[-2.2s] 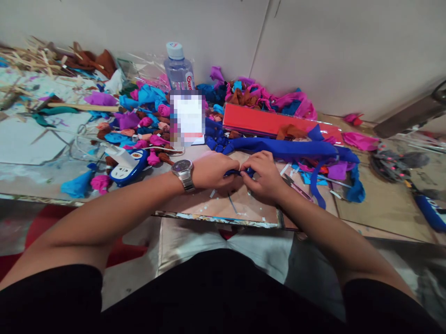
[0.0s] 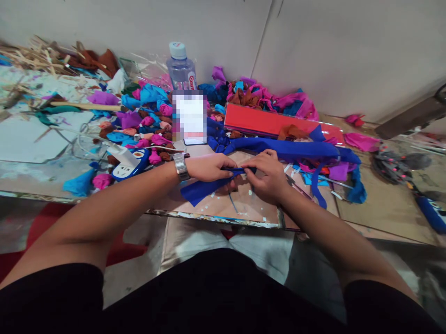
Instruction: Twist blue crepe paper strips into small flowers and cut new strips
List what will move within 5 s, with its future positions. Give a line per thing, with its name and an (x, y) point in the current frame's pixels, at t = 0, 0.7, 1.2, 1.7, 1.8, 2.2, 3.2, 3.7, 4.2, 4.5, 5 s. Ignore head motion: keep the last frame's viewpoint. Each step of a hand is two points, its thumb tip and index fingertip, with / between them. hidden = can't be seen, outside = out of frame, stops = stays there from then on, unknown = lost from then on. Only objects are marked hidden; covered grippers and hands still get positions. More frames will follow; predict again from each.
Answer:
short blue crepe paper strip: (222, 181) (237, 169) (222, 180) (238, 170) (238, 170) (240, 169) (245, 171) (245, 171) (238, 171) (223, 183) (229, 177)
left hand: (234, 177)/(236, 181) (234, 173)/(238, 173) (239, 173)/(236, 182) (238, 170)/(236, 176) (239, 171)/(235, 174) (239, 169)/(235, 172) (238, 171)/(235, 174) (241, 171)/(235, 174) (240, 170)/(234, 175) stops

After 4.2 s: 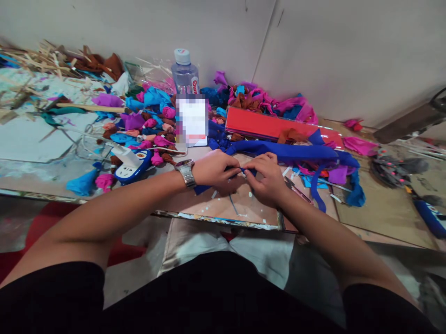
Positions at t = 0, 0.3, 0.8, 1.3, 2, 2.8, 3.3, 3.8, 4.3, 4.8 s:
short blue crepe paper strip: (238, 173) (223, 185) (229, 179) (221, 186) (220, 185) (219, 185) (219, 185) (218, 186) (220, 182) (234, 175)

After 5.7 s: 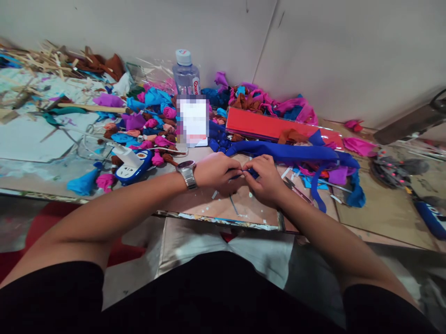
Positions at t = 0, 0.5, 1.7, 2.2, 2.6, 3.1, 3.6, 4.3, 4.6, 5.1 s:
short blue crepe paper strip: (247, 172) (247, 171) (243, 170) (242, 168) (242, 168) (246, 168) (243, 170) (230, 179) (225, 184) (225, 181)
left hand: (242, 172)/(235, 177) (243, 171)/(235, 177) (242, 173)/(239, 175) (242, 171)/(238, 176) (242, 174)/(247, 170) (241, 168)/(241, 166) (243, 170)/(239, 173) (242, 171)/(239, 177) (243, 171)/(240, 179) (246, 175)/(244, 178)

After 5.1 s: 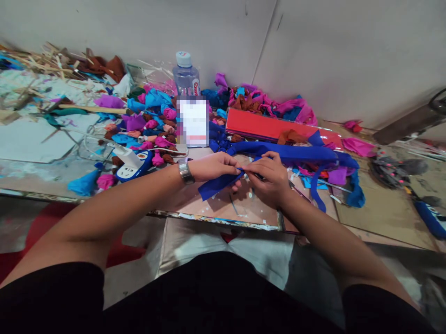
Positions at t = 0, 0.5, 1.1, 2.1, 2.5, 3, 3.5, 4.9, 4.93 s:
short blue crepe paper strip: (224, 182) (225, 180) (246, 169) (253, 171) stops
left hand: (245, 176)/(243, 179) (247, 171)/(240, 177) (242, 170)/(239, 171) (241, 168)/(240, 169) (244, 174)/(242, 172) (241, 172)/(240, 171) (240, 171)/(240, 174) stops

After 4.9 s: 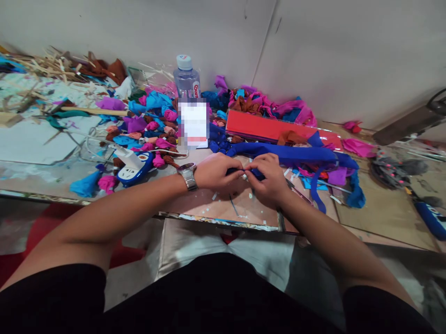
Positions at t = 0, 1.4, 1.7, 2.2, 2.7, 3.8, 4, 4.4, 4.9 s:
short blue crepe paper strip: (251, 172) (236, 177) (234, 178) (246, 170) (245, 171) (253, 170) stops

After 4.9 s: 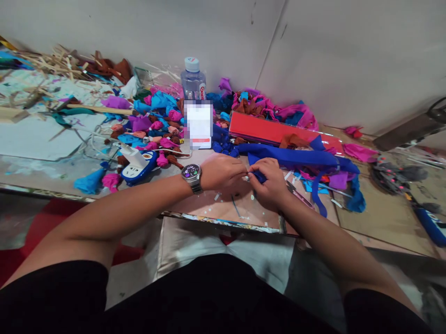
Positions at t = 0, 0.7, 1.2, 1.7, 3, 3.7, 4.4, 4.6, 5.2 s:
left hand: (244, 174)/(243, 175) (244, 173)/(243, 173) (244, 172)/(242, 172) (238, 169)/(234, 172) (249, 177)/(242, 182) (248, 175)/(241, 182) (245, 177)/(241, 179) stops

